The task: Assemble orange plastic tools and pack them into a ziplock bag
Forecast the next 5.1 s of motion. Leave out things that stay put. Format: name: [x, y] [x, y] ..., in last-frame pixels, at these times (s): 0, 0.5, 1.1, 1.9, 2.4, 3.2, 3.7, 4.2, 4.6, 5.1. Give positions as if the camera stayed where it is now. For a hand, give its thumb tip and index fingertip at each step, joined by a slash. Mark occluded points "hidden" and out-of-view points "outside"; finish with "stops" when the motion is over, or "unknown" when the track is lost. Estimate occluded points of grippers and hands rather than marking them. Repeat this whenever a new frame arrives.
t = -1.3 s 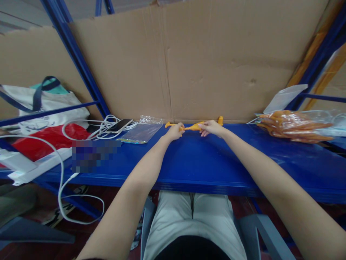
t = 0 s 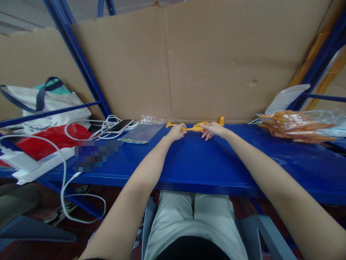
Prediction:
orange T-handle corkscrew: [186, 129] [186, 130] [187, 128] [206, 114] [206, 123] hidden hidden hidden hidden hidden
orange plastic corkscrew sleeve: [198, 129] [198, 129] [200, 126] [217, 114] [215, 124] hidden hidden hidden hidden hidden
orange T-handle corkscrew: [170, 125] [170, 125] [170, 125] [170, 125] [170, 125] [174, 125] [180, 130] stops
orange plastic corkscrew sleeve: [222, 121] [222, 121] [222, 121] [222, 121] [222, 121] [222, 121] [222, 121] [222, 120] [225, 115] [228, 110]
left hand: [185, 132]/[186, 130] [185, 132]/[186, 130] [186, 131]/[186, 123] [177, 130]/[176, 125] [176, 129]/[175, 126] [173, 128]/[175, 123] [179, 131]/[179, 132] [178, 133]/[180, 129] [178, 133]/[180, 129] [176, 133]/[176, 131]
right hand: [198, 124]/[201, 132] [198, 125]/[201, 132] [199, 121]/[202, 127] [212, 116]/[218, 114] [212, 126]/[215, 121] [211, 132]/[213, 126] [210, 130]/[212, 129] [218, 122]/[217, 124] unknown

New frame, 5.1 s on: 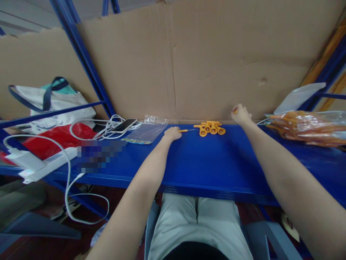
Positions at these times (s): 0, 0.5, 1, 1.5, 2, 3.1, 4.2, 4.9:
orange T-handle corkscrew: [182, 131] [183, 131] [188, 132] [188, 127] [191, 129] [199, 132] [194, 129] [194, 129]
orange plastic corkscrew sleeve: [235, 110] [231, 118] [227, 122] [217, 124] [212, 127] [218, 125] [211, 128] [208, 127]
left hand: [180, 133]/[180, 131] [180, 133]/[180, 132] [185, 134]/[186, 131] [184, 132]/[185, 127] [188, 133]/[190, 128] [205, 140]/[208, 125] [194, 136]/[195, 128] [195, 134]/[194, 128]
right hand: [232, 113]/[232, 109] [229, 122]/[230, 114] [228, 125]/[226, 119] [220, 127]/[212, 121] [214, 129]/[209, 123] [221, 127]/[213, 121] [211, 131]/[205, 124] [209, 127]/[209, 122]

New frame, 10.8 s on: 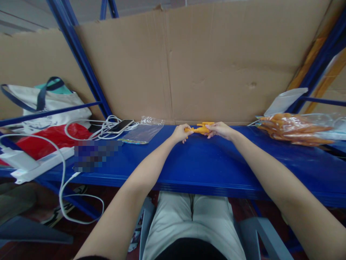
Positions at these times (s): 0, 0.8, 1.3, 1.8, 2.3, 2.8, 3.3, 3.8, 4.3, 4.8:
orange T-handle corkscrew: [190, 130] [190, 130] [190, 124] [200, 124] [199, 125] hidden hidden hidden hidden [201, 127]
orange plastic corkscrew sleeve: [203, 130] [202, 130] [203, 124] [211, 124] [208, 126] hidden hidden hidden hidden hidden
bunch of orange corkscrews: [206, 126] [206, 126] [206, 126] [206, 126] [200, 130] [201, 128] [202, 129] [206, 129] [211, 129] [224, 130]
left hand: [193, 133]/[192, 130] [193, 132]/[192, 131] [191, 129]/[190, 120] [193, 136]/[193, 136] [188, 132]/[188, 127] [195, 136]/[198, 131] [190, 132]/[194, 132] [195, 137]/[199, 130] [190, 134]/[194, 134] [187, 133]/[189, 133]
right hand: [203, 126]/[203, 131] [202, 129]/[204, 132] [203, 124]/[205, 123] [211, 128]/[207, 123] [208, 129]/[203, 125] [201, 133]/[199, 130] [202, 132]/[200, 129] [206, 131]/[204, 129] [198, 135]/[196, 131] [206, 132]/[204, 130]

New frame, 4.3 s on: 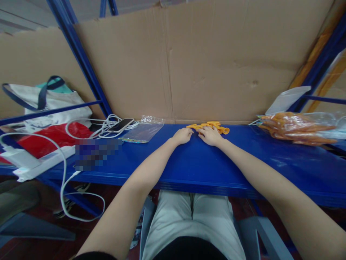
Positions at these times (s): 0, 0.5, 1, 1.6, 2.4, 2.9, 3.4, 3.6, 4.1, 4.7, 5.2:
orange T-handle corkscrew: hidden [201, 126] [208, 125] [208, 125] [207, 126] [196, 126] [199, 130] [199, 130] [194, 131] stops
orange plastic corkscrew sleeve: hidden hidden hidden hidden [214, 126] [206, 123] [209, 126] [209, 126] [206, 128] stops
bunch of orange corkscrews: [212, 128] [224, 129] [233, 129] stops
clear ziplock bag: [144, 131] [144, 131] [144, 130] [177, 129] [178, 130] [177, 130] [176, 131] stops
left hand: [191, 133]/[195, 133] [187, 133]/[190, 132] [165, 130]/[157, 125] [181, 132]/[180, 136] [187, 133]/[180, 132] [187, 134]/[180, 132] [187, 134]/[180, 132] [187, 134]/[181, 133] [191, 133]/[186, 135] [189, 136]/[187, 135] [191, 132]/[191, 134]
right hand: [198, 134]/[196, 130] [207, 131]/[204, 130] [214, 132]/[211, 129] [213, 133]/[211, 129] [213, 127]/[214, 127] [206, 122]/[204, 121] [209, 125]/[206, 124] [210, 126]/[207, 124] [207, 127]/[204, 125] [205, 126]/[203, 126] [203, 127]/[202, 125]

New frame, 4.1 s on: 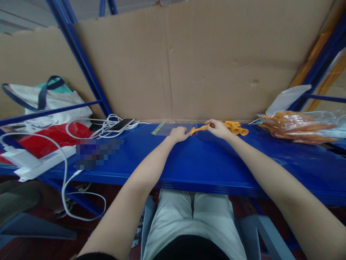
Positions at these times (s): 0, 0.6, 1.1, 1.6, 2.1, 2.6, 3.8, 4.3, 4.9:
orange T-handle corkscrew: [195, 131] [192, 131] [195, 130] [186, 134] [186, 134] [187, 133] [190, 132] [188, 131] [186, 133]
orange plastic corkscrew sleeve: [206, 127] [203, 128] [204, 127] [199, 132] [199, 134] [200, 133] [204, 132] [201, 131] [200, 133]
clear ziplock bag: [174, 130] [172, 130] [174, 130] [178, 131] [180, 132] [184, 130] [193, 129] [194, 132] [196, 133]
left hand: [191, 133]/[186, 134] [189, 136]/[187, 134] [191, 132]/[191, 133] [180, 125]/[182, 126] [171, 129]/[169, 128] [176, 130]/[176, 127] [183, 131]/[182, 130] [183, 128]/[182, 126] [179, 128]/[182, 129]
right hand: [207, 127]/[204, 125] [205, 126]/[203, 125] [203, 126]/[202, 125] [197, 134]/[197, 132] [198, 136]/[195, 136] [198, 135]/[195, 133] [202, 133]/[199, 130] [198, 133]/[195, 128] [197, 134]/[193, 131]

